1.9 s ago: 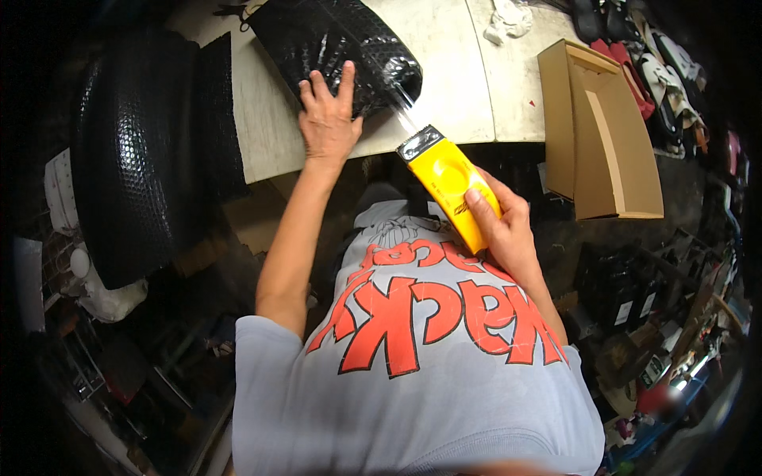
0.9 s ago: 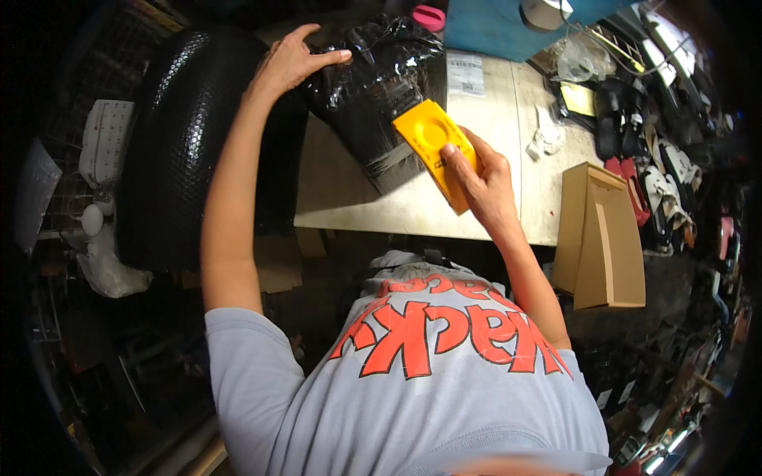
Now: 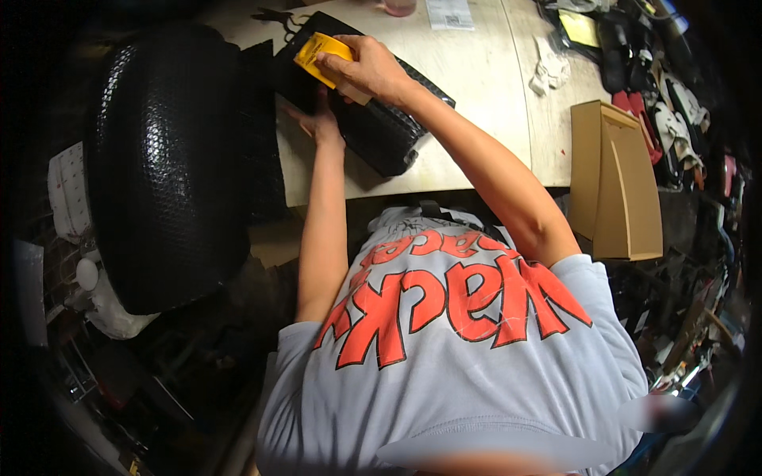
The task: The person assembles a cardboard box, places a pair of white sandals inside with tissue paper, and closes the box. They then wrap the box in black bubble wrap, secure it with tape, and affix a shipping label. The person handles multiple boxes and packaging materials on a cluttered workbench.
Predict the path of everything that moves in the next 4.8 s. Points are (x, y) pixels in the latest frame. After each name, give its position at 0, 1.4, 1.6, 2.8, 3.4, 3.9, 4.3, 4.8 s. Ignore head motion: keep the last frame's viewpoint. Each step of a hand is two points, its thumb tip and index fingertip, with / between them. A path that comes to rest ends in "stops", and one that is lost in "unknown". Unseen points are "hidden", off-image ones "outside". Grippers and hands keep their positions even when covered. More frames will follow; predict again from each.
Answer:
black bubble-wrapped package: (367, 101) (315, 110) (322, 116) (453, 90) (301, 76) (409, 100) (386, 112) (423, 92)
yellow tape dispenser: (326, 59) (455, 176) (422, 182) (545, 195) (396, 112) (335, 64) (559, 205) (527, 177)
left hand: (325, 85)/(287, 105) (380, 176)/(384, 163) (387, 185)/(317, 168) (433, 100)/outside (221, 39)/(242, 46) (309, 25)/(300, 34) (320, 29)/(285, 26) (438, 167)/(514, 120)
right hand: (322, 62)/(337, 48) (486, 186)/(481, 145) (440, 173)/(437, 155) (575, 212)/(550, 144) (434, 120)/(420, 88) (326, 73)/(352, 74) (565, 209)/(557, 185) (536, 184)/(526, 165)

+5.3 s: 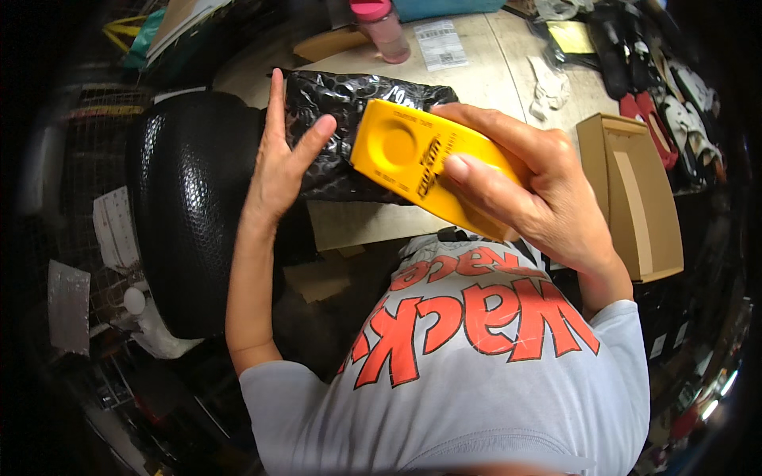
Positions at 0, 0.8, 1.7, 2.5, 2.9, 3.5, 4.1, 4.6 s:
black bubble-wrapped package: (351, 133) (322, 139) (405, 159) (373, 191) (365, 176) (422, 136) (422, 127) (422, 127)
yellow tape dispenser: (435, 167) (309, 161) (521, 222) (527, 120) stops
white shipping label: (441, 44) (441, 44) (441, 44) (441, 44) (444, 72) (494, 186) (541, 212) (524, 222)
left hand: (319, 128)/(287, 81) (251, 147)/(269, 145) (381, 116)/(339, 89) (390, 248)/(330, 222) (360, 208)/(317, 194) (423, 165)/(390, 114) (550, 194)/(553, 187) (533, 203)/(537, 197)
right hand: (460, 167)/(447, 120) (317, 163)/(325, 132) (531, 229)/(533, 207) (478, 115)/(487, 95) (434, 122)/(444, 92) (510, 204)/(513, 216) (544, 223)/(537, 217) (544, 208)/(542, 206)

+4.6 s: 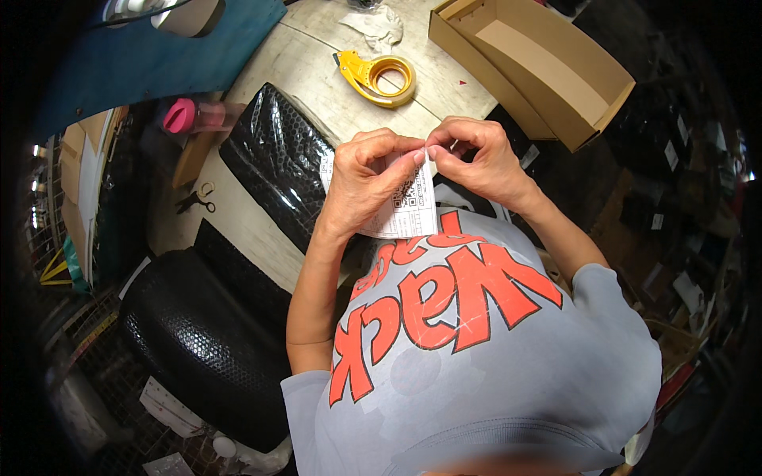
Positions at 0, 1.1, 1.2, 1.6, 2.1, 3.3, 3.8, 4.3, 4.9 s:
black bubble-wrapped package: (292, 164) (292, 164) (292, 164) (292, 164) (302, 180) (631, 180) (599, 164) hidden hidden
white shipping label: (399, 200) (303, 223) (295, 204) (292, 187) (296, 179) (634, 182) (599, 164) hidden hidden
white label backing paper: hidden (434, 155) (451, 169) (427, 205) hidden (577, 233) hidden hidden hidden
wide brown cardboard box: (536, 65) (536, 65) (536, 65) (536, 65) (536, 65) (536, 65) (539, 57) (635, 122) (534, 154)
left hand: (417, 159)/(418, 148) (277, 210)/(243, 218) (274, 183)/(244, 187) (308, 165)/(237, 160) (241, 150)/(254, 147) (579, 249)/(596, 207) (579, 132)/(564, 105) (641, 235)/(618, 163) (539, 314)/(515, 311)
right hand: (432, 152)/(432, 150) (429, 128)/(437, 126) (425, 142)/(442, 143) (430, 205)/(438, 202) (360, 215)/(375, 182) (597, 214)/(588, 214) (529, 181)/(528, 179) (542, 141)/(542, 141) (545, 94)/(532, 85)

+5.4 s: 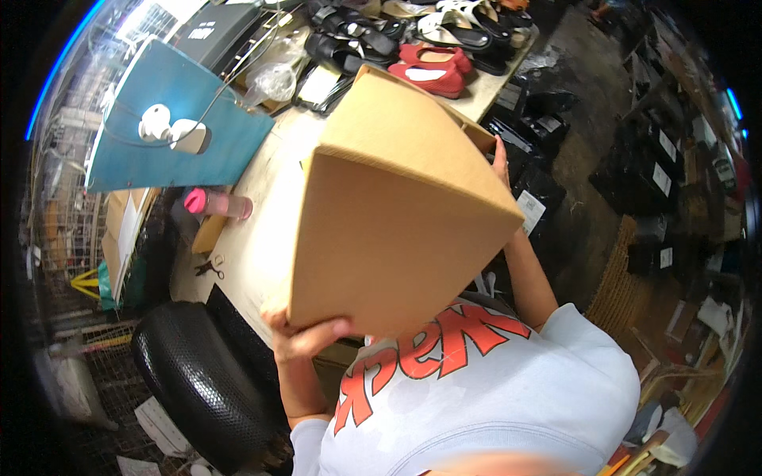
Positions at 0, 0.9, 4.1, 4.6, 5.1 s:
wide brown cardboard box: (399, 208) (271, 257) stops
narrow brown cardboard box: (474, 137) (410, 123) stops
small white cloth: hidden hidden (216, 192) (216, 192) (263, 164)
left hand: (338, 332)/(315, 323) (286, 289)/(285, 262) unknown
right hand: (461, 155)/(496, 138) (323, 305)/(299, 281) unknown

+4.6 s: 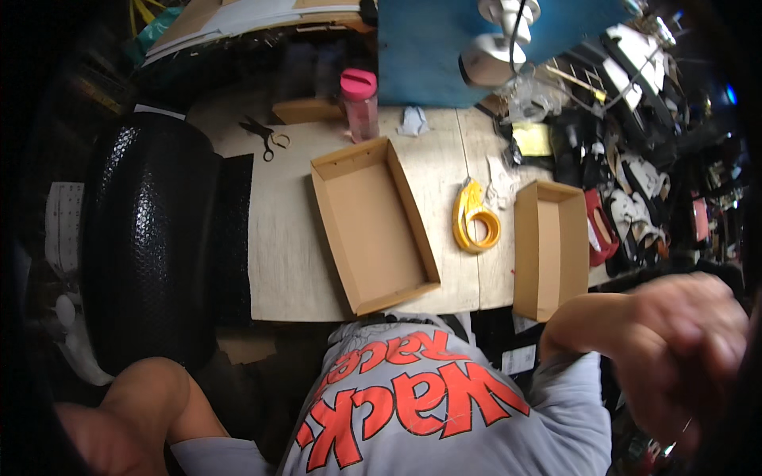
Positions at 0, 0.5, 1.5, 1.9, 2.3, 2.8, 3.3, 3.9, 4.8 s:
small white cloth: (413, 121) (416, 119) (413, 204) (419, 237) (426, 210) (403, 212) (408, 221) (403, 237) (505, 218)
right hand: (688, 399)/(692, 343) (414, 143)/(409, 120) (419, 228)/(428, 204) (431, 250)/(456, 229) (411, 240)/(445, 238) (452, 244)/(460, 239) (410, 228)/(406, 215) (414, 243)/(405, 216) (490, 248)/(504, 218)

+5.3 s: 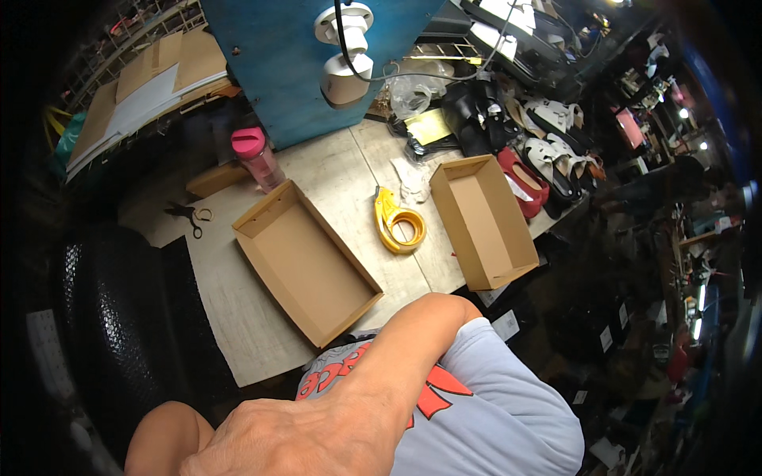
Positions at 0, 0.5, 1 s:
small white cloth: (336, 264) (286, 321) (338, 226)

